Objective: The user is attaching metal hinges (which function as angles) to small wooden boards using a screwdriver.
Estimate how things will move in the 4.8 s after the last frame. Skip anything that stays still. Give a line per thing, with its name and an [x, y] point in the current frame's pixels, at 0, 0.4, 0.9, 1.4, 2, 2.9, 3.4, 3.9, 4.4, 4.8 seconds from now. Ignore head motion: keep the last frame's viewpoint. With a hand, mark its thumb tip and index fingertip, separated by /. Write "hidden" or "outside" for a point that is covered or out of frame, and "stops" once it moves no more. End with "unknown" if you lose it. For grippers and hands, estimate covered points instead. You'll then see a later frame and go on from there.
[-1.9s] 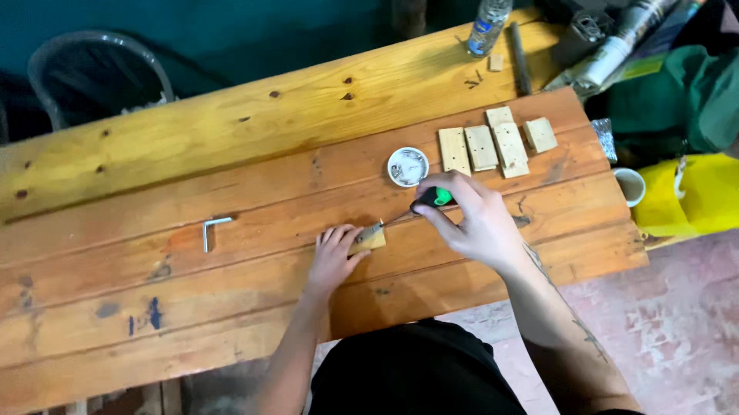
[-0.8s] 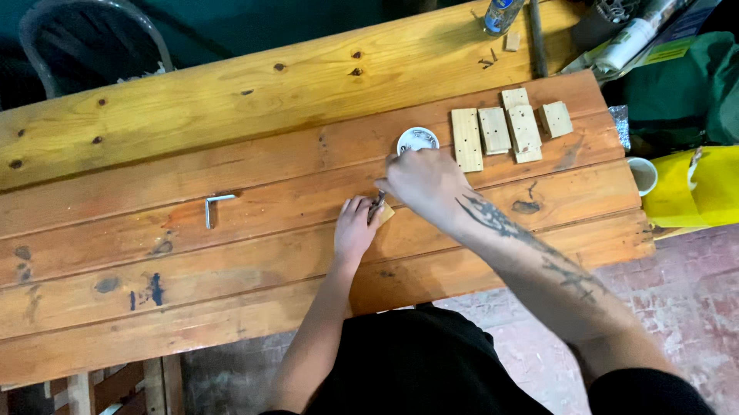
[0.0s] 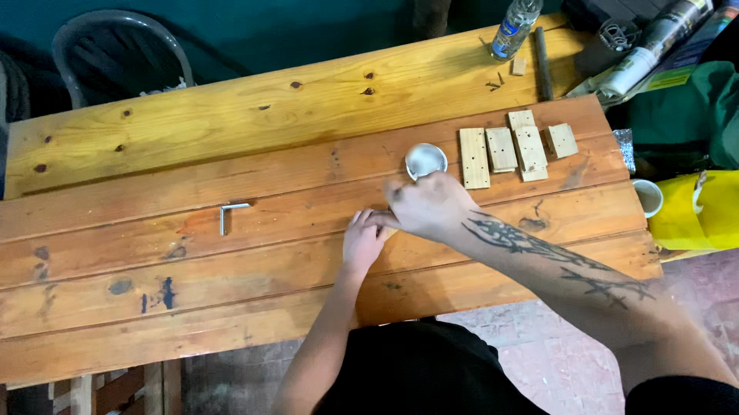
screwdriver with black and green handle: hidden hidden hidden hidden hidden [429, 208] [470, 223] [459, 226] [431, 212] [421, 208]
right hand: [377, 215]/[404, 204] [393, 208]/[396, 195] [394, 213]/[386, 199] [419, 209]/[388, 195] [402, 221]/[384, 209] [429, 212]/[425, 209] [481, 240]/[486, 226] [466, 238]/[474, 222] [420, 214]/[436, 201] [411, 208]/[426, 200]

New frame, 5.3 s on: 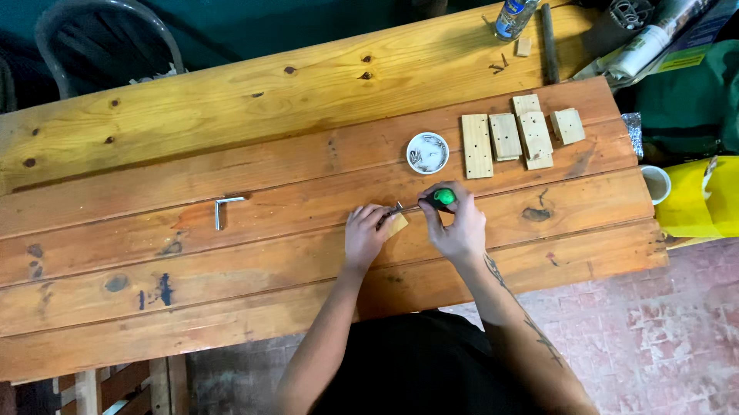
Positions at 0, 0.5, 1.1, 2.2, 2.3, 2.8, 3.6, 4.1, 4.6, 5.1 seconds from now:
screwdriver with black and green handle: [430, 202] [418, 199] hidden [402, 209] [402, 210] hidden hidden hidden [502, 218] [475, 221]
left hand: [393, 215]/[391, 212] [394, 217]/[392, 211] [395, 217]/[390, 213] [394, 218]/[390, 212] [394, 217]/[390, 213] [395, 218]/[388, 214] [391, 217]/[389, 216] [391, 215]/[386, 213] [413, 167]/[409, 160] [384, 197]/[384, 183]
right hand: [421, 201]/[435, 189] [402, 194]/[439, 192] [413, 217]/[394, 205] [418, 215]/[396, 199] [413, 218]/[393, 199] [409, 224]/[392, 206] [408, 216]/[384, 203] [393, 222]/[387, 204] [512, 235]/[529, 232] [457, 228]/[480, 205]

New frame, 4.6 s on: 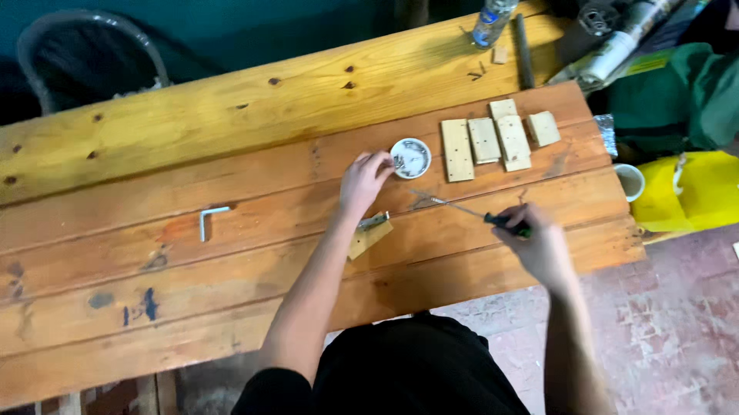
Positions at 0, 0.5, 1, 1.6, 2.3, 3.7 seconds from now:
screwdriver with black and green handle: [485, 217] [460, 221] [473, 225] stops
small wooden board with drilled holes: [368, 239] [368, 239] [368, 239] [368, 239] [361, 234] [459, 148]
metal angle bracket: [373, 221] [373, 221] [301, 222] [200, 216] stops
left hand: [395, 170]/[391, 164] [368, 200]/[367, 186] [290, 243]/[294, 242] [206, 238]/[195, 241] [308, 229]/[309, 218] [354, 245]/[353, 237]
right hand: [493, 233]/[509, 228] [440, 227]/[461, 205] [310, 219]/[315, 215] [218, 216]/[219, 209] [349, 255]/[348, 236] [445, 175]/[460, 169]

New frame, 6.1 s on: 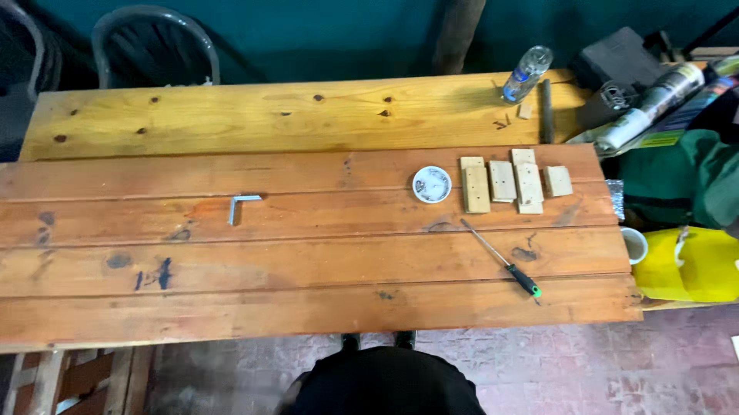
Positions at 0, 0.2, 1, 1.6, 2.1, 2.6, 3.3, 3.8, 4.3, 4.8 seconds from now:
small wooden board with drilled holes: [477, 189] [477, 189] [477, 189] [477, 189] [486, 186] [392, 255] [398, 256] [398, 256] [392, 254] [386, 253]
metal angle bracket: [236, 201] [236, 201] [236, 201] [236, 201] [236, 201] [236, 201] [243, 198] [242, 199] [362, 253] [380, 258]

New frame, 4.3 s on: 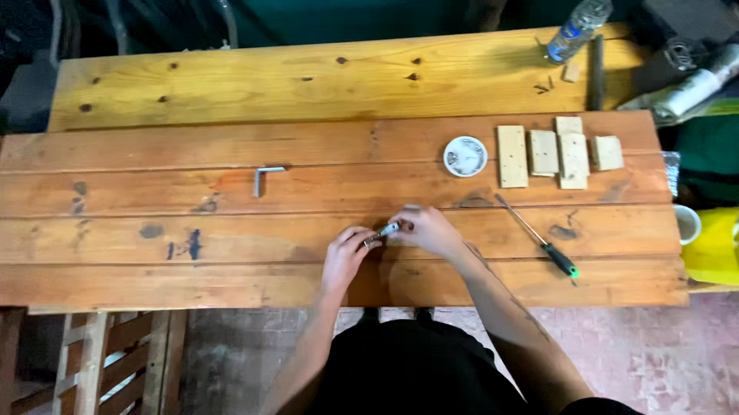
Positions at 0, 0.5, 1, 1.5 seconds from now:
metal angle bracket: [382, 233] [405, 236] [404, 232] [405, 230]
left hand: [376, 243]/[377, 235] [389, 247]/[391, 230] [392, 241]/[389, 227] [392, 239]/[385, 227]
right hand: [391, 237]/[392, 225] [411, 242]/[412, 235] stops

